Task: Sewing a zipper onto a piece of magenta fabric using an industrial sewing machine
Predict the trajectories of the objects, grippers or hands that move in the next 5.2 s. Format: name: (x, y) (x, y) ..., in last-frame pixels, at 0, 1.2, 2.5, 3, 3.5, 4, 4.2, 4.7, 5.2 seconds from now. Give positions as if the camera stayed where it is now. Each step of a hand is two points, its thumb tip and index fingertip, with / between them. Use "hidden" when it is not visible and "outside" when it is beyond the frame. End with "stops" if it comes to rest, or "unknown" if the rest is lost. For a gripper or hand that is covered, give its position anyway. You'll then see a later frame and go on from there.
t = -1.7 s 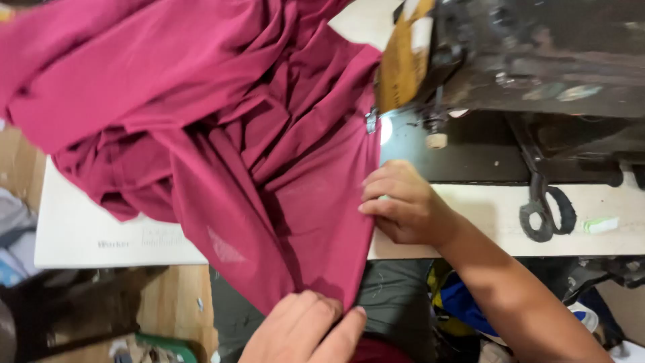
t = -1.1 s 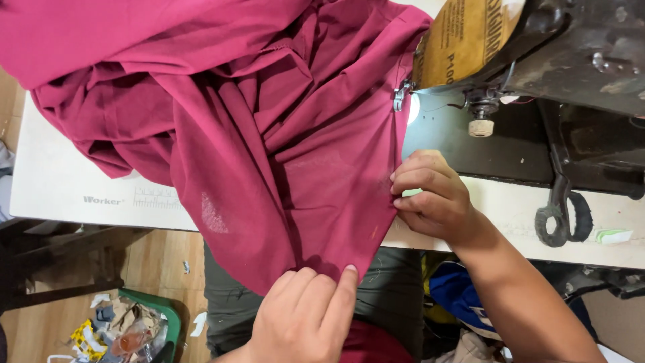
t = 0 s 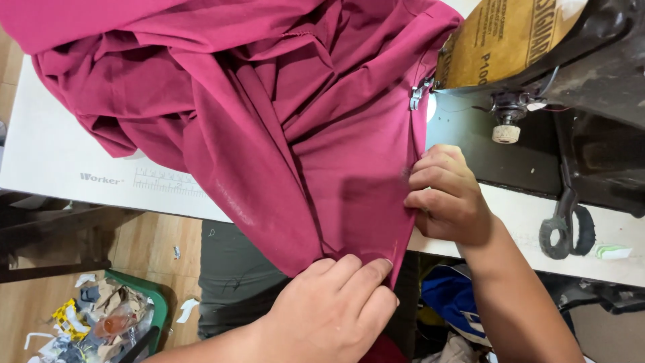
magenta fabric garment: (262, 101) (242, 74) (270, 51) (270, 36) (274, 48) (284, 51) (290, 55) (293, 54) (281, 38)
left hand: (383, 298)/(376, 301) (418, 305)/(379, 283) (392, 137)/(412, 110) (407, 79)/(434, 57) (411, 89)/(430, 55) (413, 88)/(430, 56) (411, 87)/(430, 53) (415, 56)/(435, 18) (417, 20)/outside
right hand: (406, 204)/(410, 203) (412, 222)/(391, 212) (398, 221)/(393, 219) (400, 217)/(392, 219) (403, 216)/(393, 216) (409, 212)/(398, 217) (412, 206)/(401, 210) (412, 180)/(401, 182) (413, 147)/(410, 141)

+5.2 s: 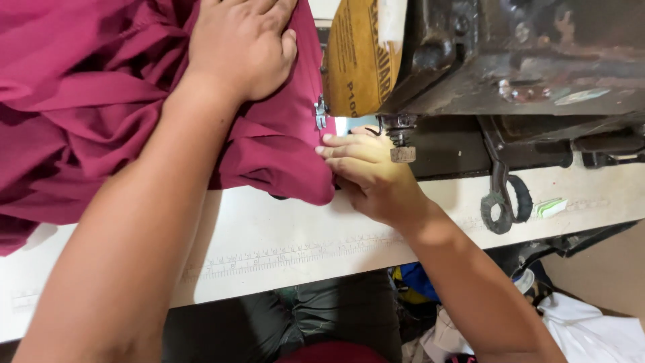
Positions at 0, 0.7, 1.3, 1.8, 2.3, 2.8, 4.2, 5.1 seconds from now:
magenta fabric garment: (136, 96) (99, 60) (80, 124) (134, 189) (138, 191) (96, 158) (121, 139) (131, 145)
left hand: (294, 31)/outside (200, 288)/(215, 248) outside/(301, 350) outside/(309, 341) outside outside (303, 75)/(314, 66) (308, 66)/(309, 71)
right hand: (327, 172)/(322, 166) (339, 162)/(327, 163) (334, 268)/(320, 255) (327, 243)/(336, 246) (322, 252)/(322, 249) (345, 265)/(325, 258) (335, 278)/(321, 274) (336, 260)/(324, 262)

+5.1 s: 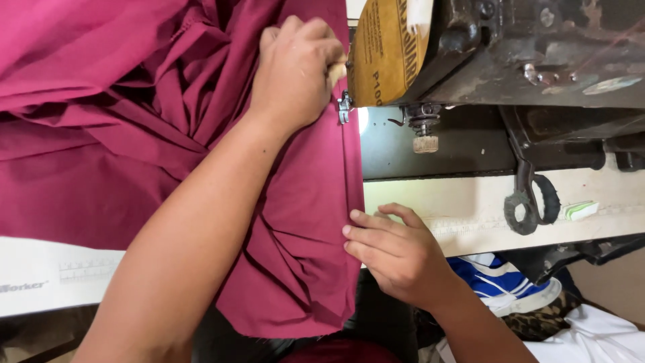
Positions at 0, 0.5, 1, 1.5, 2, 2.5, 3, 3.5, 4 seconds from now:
magenta fabric garment: (176, 131) (188, 128) (192, 133) (197, 139) (194, 137) (129, 117) (155, 98) (169, 127) (147, 131)
left hand: (338, 62)/(338, 67) (341, 41)/(333, 40) (332, 33)/(314, 27) (305, 67)/(295, 59) (328, 59)/(322, 42) (271, 77)/(253, 95) (250, 307)/(238, 280) outside (305, 352)/(315, 332)
right hand: (359, 247)/(347, 250) (357, 218)/(344, 224) (363, 188)/(343, 194) (365, 176)/(346, 178) (360, 157)/(342, 159) (356, 192)/(343, 194) (365, 224)/(372, 224) (366, 238)/(356, 242) (363, 250)/(354, 244)

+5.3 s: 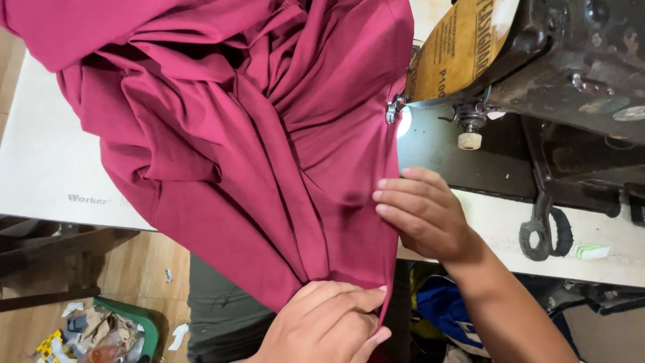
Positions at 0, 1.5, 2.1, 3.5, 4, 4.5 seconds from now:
magenta fabric garment: (247, 126) (277, 131) (282, 124) (291, 123) (292, 122) (245, 116)
left hand: (389, 325)/(363, 325) (378, 106)/(394, 87) (376, 138)/(394, 90) unknown
right hand: (392, 222)/(378, 211) (392, 224)/(380, 227) (393, 228)/(373, 222) (389, 174)/(379, 184) (392, 161)/(381, 160) (402, 146)/(385, 147)

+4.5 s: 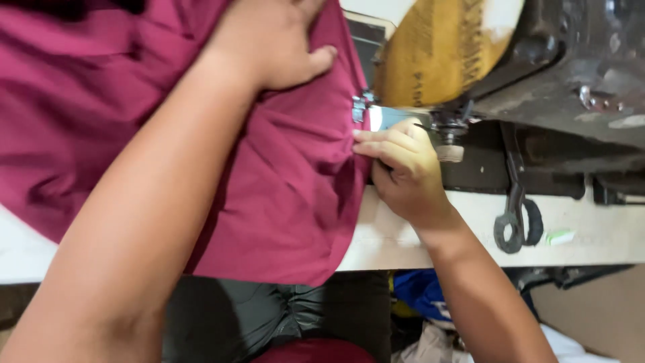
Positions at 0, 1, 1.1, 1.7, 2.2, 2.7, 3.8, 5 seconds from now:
magenta fabric garment: (181, 126) (146, 60) (133, 55) (142, 47) (139, 42) (158, 92) (179, 96) (151, 96)
right hand: (374, 150)/(355, 153) (349, 226)/(354, 222) (351, 226)/(357, 220) (355, 223)/(351, 210) (356, 234)/(351, 227) (364, 229)/(354, 221) (372, 223)/(365, 218) (366, 226)/(350, 221)

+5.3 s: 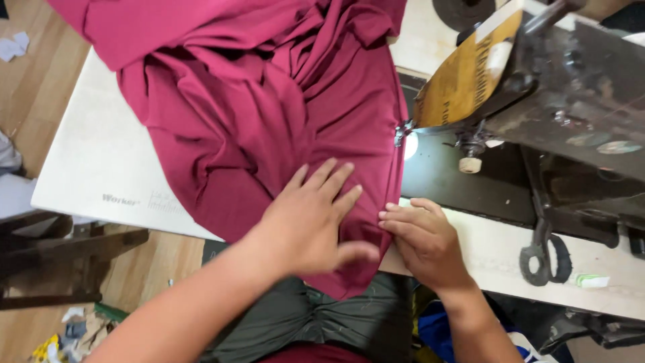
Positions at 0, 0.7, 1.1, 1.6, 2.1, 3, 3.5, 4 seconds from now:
magenta fabric garment: (267, 116) (260, 82) (270, 84) (274, 119) (272, 127) (283, 131) (283, 137) (285, 137)
left hand: (383, 258)/(366, 187) (395, 113)/(405, 89) (397, 110)/(407, 90) (401, 115)/(407, 105) (395, 111)/(406, 107) (404, 100)/(404, 101) (410, 104)/(403, 98) (408, 97)/(401, 91)
right hand: (392, 229)/(380, 226) (390, 227)/(380, 226) (387, 224)/(380, 223) (388, 229)/(379, 224) (399, 227)/(381, 224) (396, 213)/(386, 216) (404, 210)/(389, 211) (401, 204)/(391, 206)

